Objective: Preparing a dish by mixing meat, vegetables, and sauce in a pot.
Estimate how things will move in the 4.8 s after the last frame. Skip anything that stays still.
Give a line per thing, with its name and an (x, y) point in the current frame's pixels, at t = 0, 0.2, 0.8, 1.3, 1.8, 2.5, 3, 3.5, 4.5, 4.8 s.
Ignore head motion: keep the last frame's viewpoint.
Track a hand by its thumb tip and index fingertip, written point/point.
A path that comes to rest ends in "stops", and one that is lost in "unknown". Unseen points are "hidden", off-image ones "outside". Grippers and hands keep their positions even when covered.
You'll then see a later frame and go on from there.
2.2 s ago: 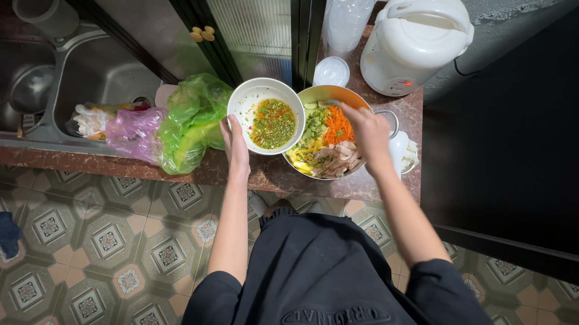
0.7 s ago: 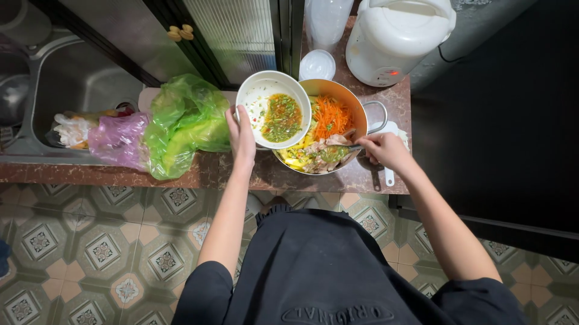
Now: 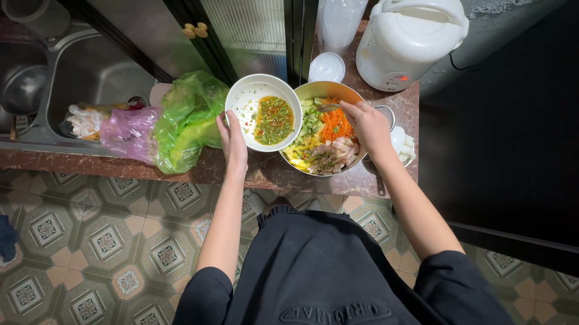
white bowl: (263, 113) (263, 113) (300, 117) (294, 119) (272, 113) (295, 116) (308, 115) (310, 116) (297, 116) (276, 117)
metal spoon: (330, 107) (346, 109) (326, 125) (332, 126) (340, 143) (312, 111) (328, 116) (318, 110) (321, 125) (331, 126)
left hand: (228, 113)/(228, 109) (229, 113)/(230, 109) (268, 111)/(267, 107) (262, 115)/(262, 112) (238, 114)/(239, 110) (264, 113)/(252, 113) (273, 110)/(263, 109) (275, 110)/(266, 108) (265, 104)/(266, 104) (244, 111)/(246, 108)
right hand: (347, 114)/(343, 103) (363, 115)/(360, 105) (342, 115)/(337, 114) (358, 118)/(349, 120) (360, 139)/(352, 139) (325, 112)/(323, 106) (340, 122)/(335, 114) (331, 117)/(326, 109) (338, 116)/(331, 121) (353, 116)/(346, 119)

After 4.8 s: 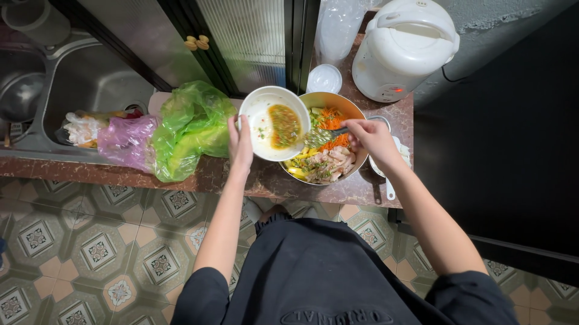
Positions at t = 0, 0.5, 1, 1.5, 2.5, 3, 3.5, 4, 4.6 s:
white bowl: (274, 124) (246, 146) (254, 137) (297, 127) (266, 120) (259, 122) (280, 117) (298, 126) (279, 124)
metal spoon: (327, 134) (304, 139) (341, 135) (322, 121) (337, 156) (341, 119) (328, 120) (317, 135) (343, 148)
left hand: (243, 117)/(245, 115) (210, 147)/(207, 141) (219, 138)/(216, 132) (264, 118)/(264, 114) (233, 115)/(229, 114) (224, 120)/(224, 115) (246, 111)/(247, 108) (268, 116)/(266, 112) (248, 119)/(246, 116)
right hand: (349, 125)/(342, 127) (324, 134)/(318, 137) (359, 139)/(355, 131) (340, 128)/(337, 120) (358, 143)/(351, 149) (361, 115)/(354, 114) (356, 126)/(353, 119) (337, 122)/(330, 126) (364, 133)/(355, 139)

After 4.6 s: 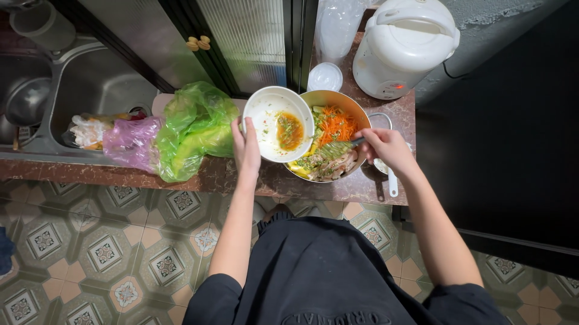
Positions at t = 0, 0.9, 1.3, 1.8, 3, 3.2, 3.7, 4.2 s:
white bowl: (279, 124) (257, 125) (271, 124) (294, 125) (267, 116) (273, 119) (311, 125) (311, 120)
metal spoon: (344, 146) (346, 115) (336, 124) (321, 124) (314, 127) (335, 118) (335, 109) (321, 105)
left hand: (247, 120)/(246, 116) (222, 125)/(223, 121) (237, 122)/(236, 117) (266, 115)/(265, 109) (233, 117)/(231, 109) (236, 119)/(236, 114) (276, 113)/(282, 111) (276, 108)/(281, 101)
right hand: (365, 131)/(355, 137) (370, 110)/(363, 108) (349, 139)/(347, 131) (336, 114)/(334, 111) (330, 127)/(324, 126) (349, 122)/(347, 116) (355, 124)/(352, 110) (340, 120)/(331, 103)

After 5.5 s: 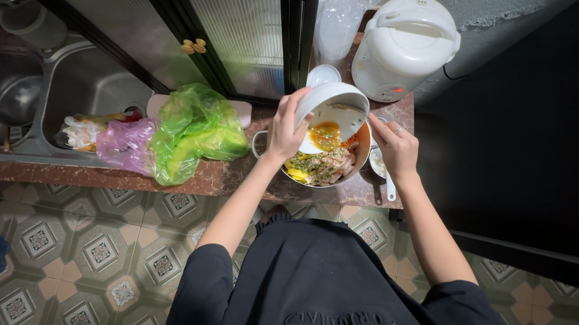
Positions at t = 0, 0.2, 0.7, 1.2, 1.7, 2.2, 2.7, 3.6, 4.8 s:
white bowl: (331, 117) (331, 119) (318, 97) (344, 111) (304, 110) (301, 106) (313, 109) (319, 103) (320, 104)
metal spoon: (347, 108) (346, 113) (336, 92) (331, 92) (325, 92) (320, 86) (313, 100) (323, 125) (346, 118)
left hand: (310, 111)/(306, 89) (310, 113)/(304, 92) (302, 101)/(293, 77) (327, 122)/(323, 97) (280, 109)/(271, 91) (267, 102)/(267, 87) (279, 97)/(283, 83) (299, 106)/(287, 82) (303, 120)/(291, 98)
right hand: (373, 126)/(370, 113) (370, 132)/(366, 119) (356, 110)/(354, 97) (377, 126)/(378, 114) (345, 117)/(344, 106) (343, 109)/(340, 92) (329, 111)/(319, 96) (353, 130)/(347, 121) (372, 131)/(371, 119)

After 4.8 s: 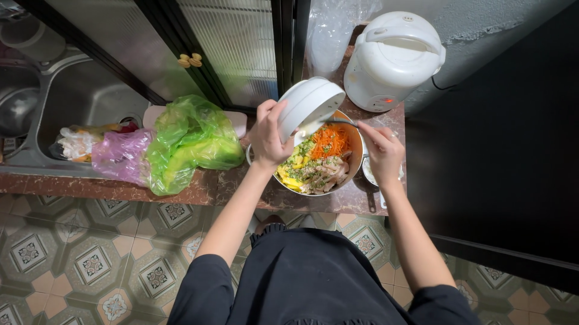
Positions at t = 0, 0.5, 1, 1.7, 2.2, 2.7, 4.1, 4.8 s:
white bowl: (310, 108) (243, 140) (56, 236) outside outside outside outside outside
metal spoon: (337, 121) (286, 133) (149, 206) outside (11, 95) (43, 97) (8, 91) (8, 91)
left hand: (295, 124)/(282, 103) (231, 138)/(232, 132) (91, 232)/(106, 224) outside outside/(4, 112) (29, 99)/(29, 107) outside/(13, 76) outside
right hand: (362, 133)/(361, 122) (309, 129)/(307, 116) (181, 178)/(177, 161) (94, 134)/(95, 127) (66, 111)/(76, 102) (64, 121)/(79, 113) outside outside

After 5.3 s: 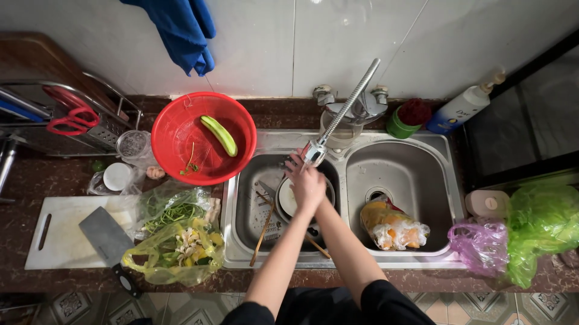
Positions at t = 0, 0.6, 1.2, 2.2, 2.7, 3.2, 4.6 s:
chrome faucet handle: (364, 106) (364, 106) (364, 106) (377, 100) (376, 108) stops
blue hand towel: (183, 33) (183, 33) (183, 33) (183, 33) (183, 33) outside outside
left hand: (319, 172)/(298, 154) (326, 171)/(314, 161) (297, 155)/(298, 150) (300, 181)/(297, 171) (267, 126)/(264, 130) (181, 6)/outside (226, 190)/(230, 174)
right hand: (305, 164)/(299, 151) (308, 158)/(296, 150) (294, 164)/(286, 169) (386, 116)/(392, 91) (356, 239)/(345, 237) (258, 34)/(261, 29) (357, 258)/(342, 240)

